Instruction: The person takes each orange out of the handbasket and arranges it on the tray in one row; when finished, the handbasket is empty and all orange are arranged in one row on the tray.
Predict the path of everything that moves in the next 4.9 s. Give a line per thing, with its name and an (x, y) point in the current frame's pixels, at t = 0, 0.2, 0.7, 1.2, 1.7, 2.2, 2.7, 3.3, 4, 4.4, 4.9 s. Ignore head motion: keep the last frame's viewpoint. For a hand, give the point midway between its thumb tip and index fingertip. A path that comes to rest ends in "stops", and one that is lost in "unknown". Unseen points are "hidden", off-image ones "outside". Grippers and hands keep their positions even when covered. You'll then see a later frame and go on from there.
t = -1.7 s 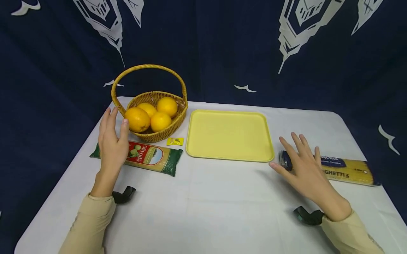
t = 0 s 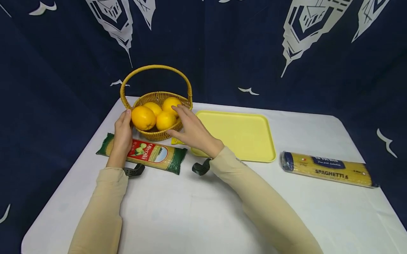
orange: (144, 118) (144, 118) (142, 118) (141, 118) (164, 112) (202, 108) (202, 112) (201, 116) stops
right hand: (174, 118) (157, 115) (143, 116) (143, 118) (165, 111) (204, 108) (205, 112) (203, 104) (172, 114) (166, 118) (164, 118)

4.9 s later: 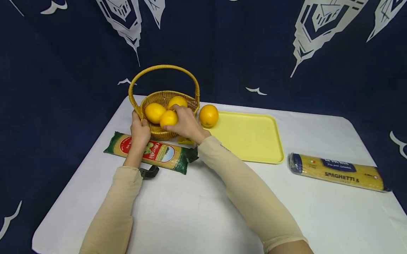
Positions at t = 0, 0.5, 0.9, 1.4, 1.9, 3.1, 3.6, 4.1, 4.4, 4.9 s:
orange: (169, 120) (189, 108) (217, 111) (230, 117) (231, 116) (228, 116) stops
right hand: (171, 117) (192, 104) (221, 107) (236, 112) (239, 109) (235, 110) (234, 104) (212, 106) (189, 107) (179, 104)

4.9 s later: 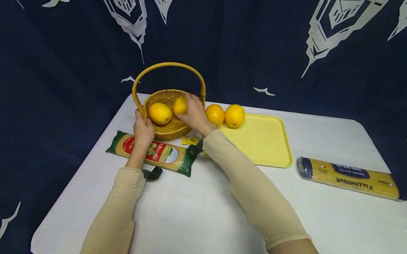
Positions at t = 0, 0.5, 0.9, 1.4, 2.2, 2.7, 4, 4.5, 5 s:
orange: (182, 107) (180, 108) (181, 108) (188, 104) (246, 108) (260, 114) (255, 116) stops
right hand: (184, 104) (182, 107) (183, 107) (194, 104) (250, 108) (263, 111) (257, 114) (260, 110) (257, 113)

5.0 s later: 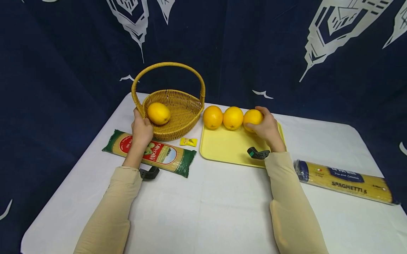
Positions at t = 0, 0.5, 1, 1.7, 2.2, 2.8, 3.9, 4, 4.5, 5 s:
orange: (159, 114) (159, 114) (159, 114) (159, 114) (159, 113) (157, 118) (198, 110) (207, 109) (251, 112) (280, 117)
right hand: (256, 115) (258, 112) (244, 105) (188, 112) (164, 112) (159, 117) (199, 110) (208, 109) (254, 110) (284, 115)

